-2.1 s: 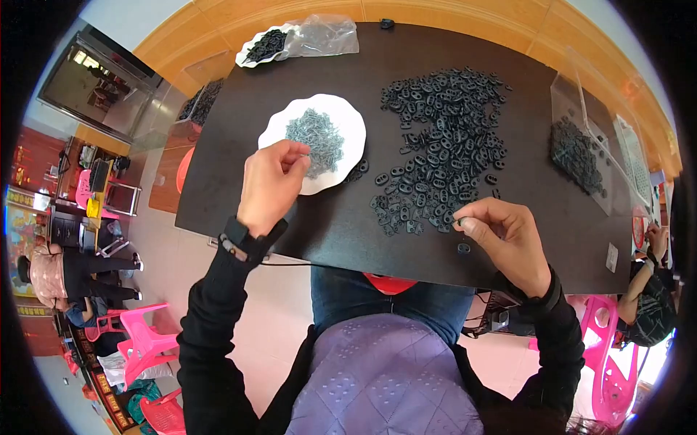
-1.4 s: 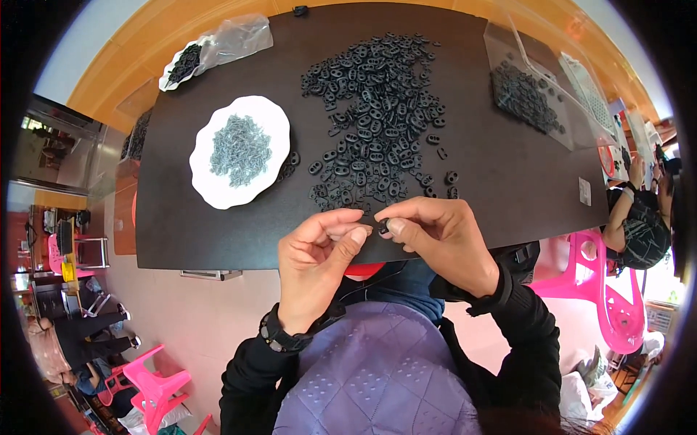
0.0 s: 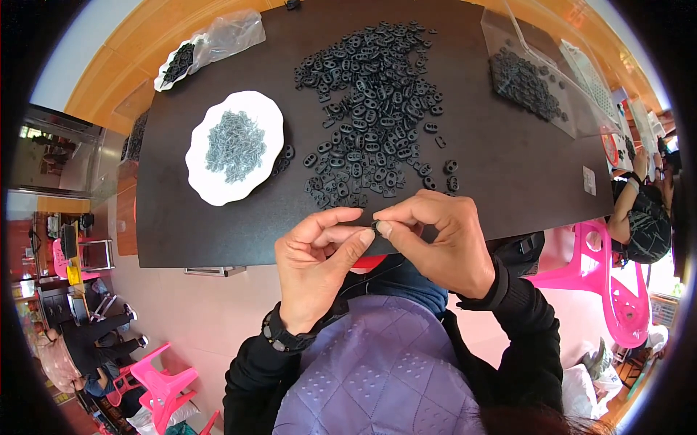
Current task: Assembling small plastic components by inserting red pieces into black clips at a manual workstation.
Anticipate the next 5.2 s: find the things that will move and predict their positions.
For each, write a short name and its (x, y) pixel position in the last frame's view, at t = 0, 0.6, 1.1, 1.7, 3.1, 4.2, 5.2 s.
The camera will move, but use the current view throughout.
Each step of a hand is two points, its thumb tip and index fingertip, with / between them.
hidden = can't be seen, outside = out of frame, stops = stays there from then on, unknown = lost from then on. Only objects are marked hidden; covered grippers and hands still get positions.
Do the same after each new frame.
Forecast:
small black plastic insert: (377, 226) (383, 223) (400, 219) (464, 203) (470, 198) (409, 211) (392, 226)
small metal spring: (371, 227) (376, 226) (389, 224) (456, 205) (463, 201) (403, 213) (387, 228)
black oval clip housing: hidden hidden hidden hidden hidden (397, 222) (381, 227)
left hand: (366, 238)/(357, 210) (365, 231)/(362, 205) (360, 222)/(369, 221) (410, 221)/(415, 194) (424, 189)/(418, 175) (390, 225)/(401, 206) (385, 240)/(386, 209)
right hand: (388, 227)/(382, 218) (396, 223)/(389, 217) (409, 220)/(402, 215) (473, 202)/(464, 196) (479, 197)/(470, 193) (420, 205)/(404, 202) (403, 220)/(386, 221)

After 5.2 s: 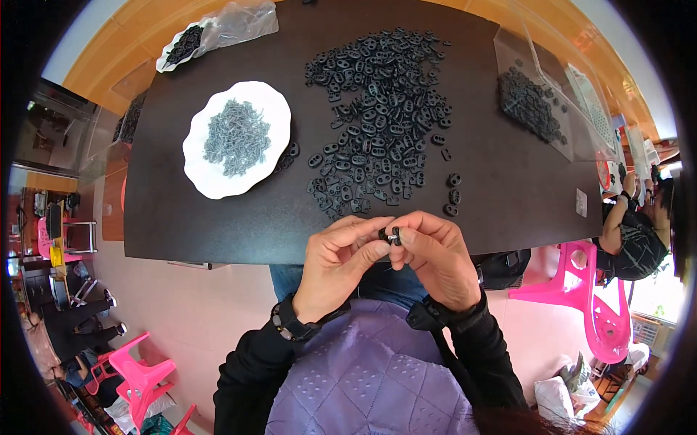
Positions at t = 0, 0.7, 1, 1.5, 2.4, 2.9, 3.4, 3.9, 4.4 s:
small black plastic insert: (396, 235) (402, 238) (401, 241) (400, 237) (411, 243) (407, 247) (383, 253) (381, 256) (376, 263)
small metal spring: (391, 236) (392, 239) (391, 241) (390, 238) (402, 246) (399, 248) (373, 254) (374, 258) hidden
black oval clip housing: (383, 235) (375, 240) (374, 240) (374, 238) (321, 228) (322, 230) (359, 257) (364, 260) (369, 265)
left hand: (386, 248)/(390, 217) (373, 251)/(378, 221) (375, 252)/(375, 221) (374, 250)/(374, 223) (332, 235)/(309, 236) (322, 243)/(311, 218) (357, 267)/(350, 243) (362, 272)/(357, 248) (367, 276)/(363, 252)
right hand: (408, 230)/(390, 229) (410, 238)/(405, 230) (410, 241)/(403, 233) (408, 239)/(403, 230) (420, 243)/(412, 234) (416, 246)/(408, 237) (394, 252)/(389, 242) (392, 255)/(388, 246) (388, 262)/(383, 251)

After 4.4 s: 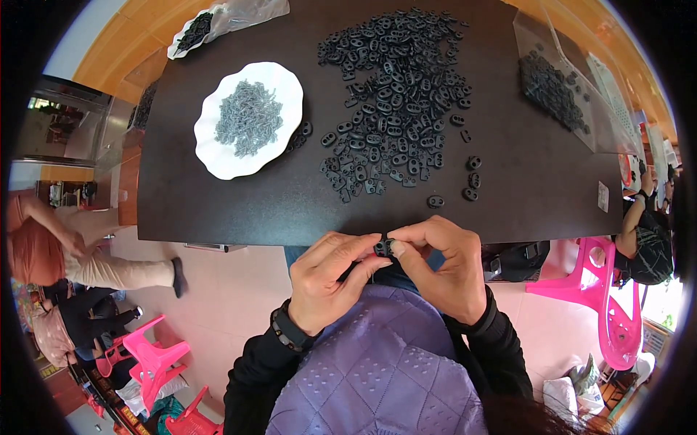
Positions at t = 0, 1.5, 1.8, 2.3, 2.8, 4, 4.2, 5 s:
small black plastic insert: (390, 247) (399, 259) hidden hidden hidden hidden hidden hidden
black oval clip housing: (382, 249) (395, 259) (409, 262) (412, 262) (412, 263) hidden hidden hidden
left hand: (381, 261)/(376, 235) (392, 269)/(390, 245) (399, 273)/(399, 247) (406, 275)/(406, 247) (413, 275)/(412, 248) (364, 230)/(368, 218) stops
right hand: (403, 247)/(397, 235) (406, 256)/(399, 247) (420, 260)/(387, 248) (428, 259)/(389, 260) (423, 262)/(396, 268) (614, 72)/(615, 69) (595, 63)/(596, 62) (424, 154)/(415, 142)

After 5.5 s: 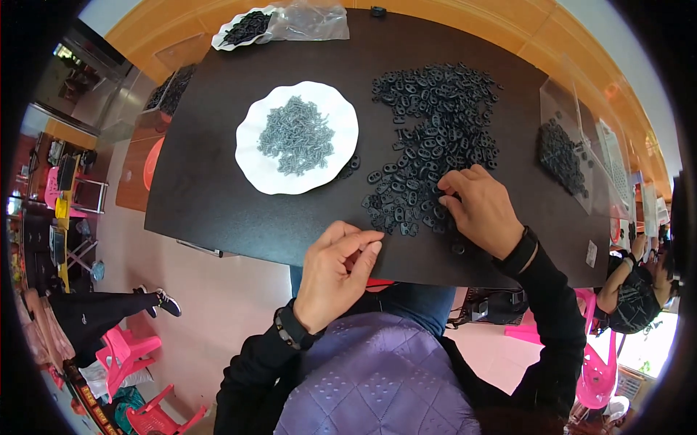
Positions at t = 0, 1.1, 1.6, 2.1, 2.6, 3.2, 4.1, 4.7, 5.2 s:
small black plastic insert: hidden hidden hidden hidden (455, 208) (447, 216) (465, 200) (438, 240) (427, 243)
small metal spring: hidden hidden hidden hidden hidden hidden hidden (410, 233) (419, 243)
left hand: (377, 247)/(381, 237) (384, 260)/(387, 250) (363, 237)/(367, 229) (293, 177)/(288, 172) (290, 161)/(280, 156) (287, 157)/(284, 155) (372, 203)/(380, 189) (404, 236)/(407, 230) (415, 246)/(415, 243)
right hand: (449, 202)/(447, 189) (435, 219)/(436, 209) (432, 221)/(429, 211) (437, 216)/(435, 211) (461, 212)/(458, 198) (453, 222)/(450, 215) (472, 212)/(462, 202) (447, 247)/(439, 231) (434, 250)/(432, 245)

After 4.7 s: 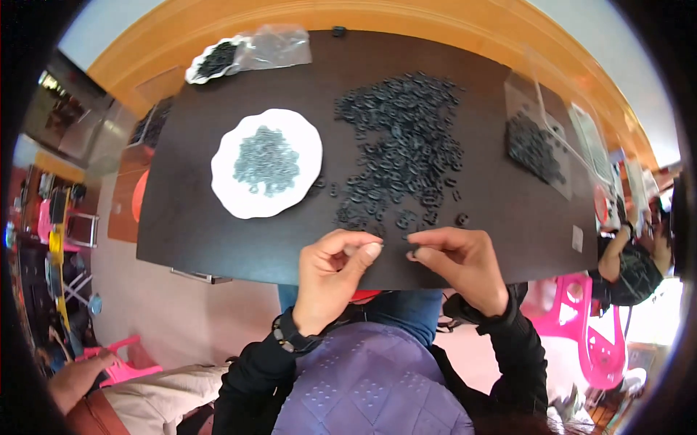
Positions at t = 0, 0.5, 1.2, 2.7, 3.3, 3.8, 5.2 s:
small black plastic insert: (412, 247) (401, 251) (399, 256) (401, 255) (408, 254) (452, 247) (485, 256)
small metal spring: (382, 243) (393, 252) (392, 256) (394, 256) (402, 257) (445, 246) (479, 255)
left hand: (377, 246)/(379, 240) (388, 255)/(390, 252) (387, 256)/(387, 252) (392, 256)/(392, 252) (386, 252)/(395, 253) (384, 245)/(390, 228) (420, 223)/(426, 203)
right hand: (421, 252)/(412, 238) (407, 256)/(406, 252) (407, 261)/(406, 257) (405, 259)/(405, 255) (416, 257)/(411, 253) (457, 253)/(452, 249) (490, 260)/(485, 254)

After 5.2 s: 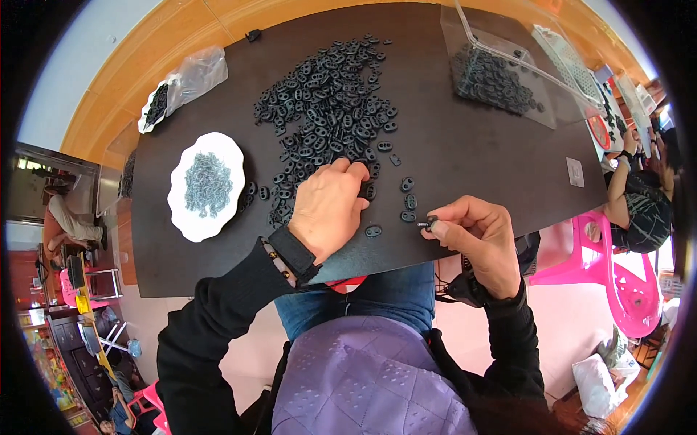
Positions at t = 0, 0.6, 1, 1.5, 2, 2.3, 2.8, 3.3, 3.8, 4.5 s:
small black plastic insert: (431, 223) (427, 223) (428, 222) (407, 219) (383, 228) (373, 229) (374, 231) (356, 239) (354, 250) (350, 250)
small metal spring: (423, 224) (418, 225) (421, 224) (400, 222) hidden hidden hidden (349, 243) (346, 253) (342, 255)
black oval clip housing: (370, 192) (383, 199) (384, 194) (365, 200) (380, 230) (368, 235) (347, 243) (325, 251) (330, 258) (332, 258)
left hand: (362, 201)/(361, 178) (353, 200)/(347, 187) (384, 205)/(372, 191) (369, 211)/(375, 195) (382, 245)/(390, 222) (367, 245)/(382, 223) (359, 239)/(366, 217) (333, 264)/(311, 222) (338, 269)/(322, 236) (335, 268)/(329, 239)
right hand: (438, 226)/(432, 220) (434, 227)/(427, 221) (436, 227)/(430, 220) (422, 225)/(415, 219) (388, 232)/(384, 230) (377, 231)/(374, 229) (378, 232)/(376, 228) (363, 243)/(358, 236) (362, 256)/(358, 249) (359, 254)/(356, 244)

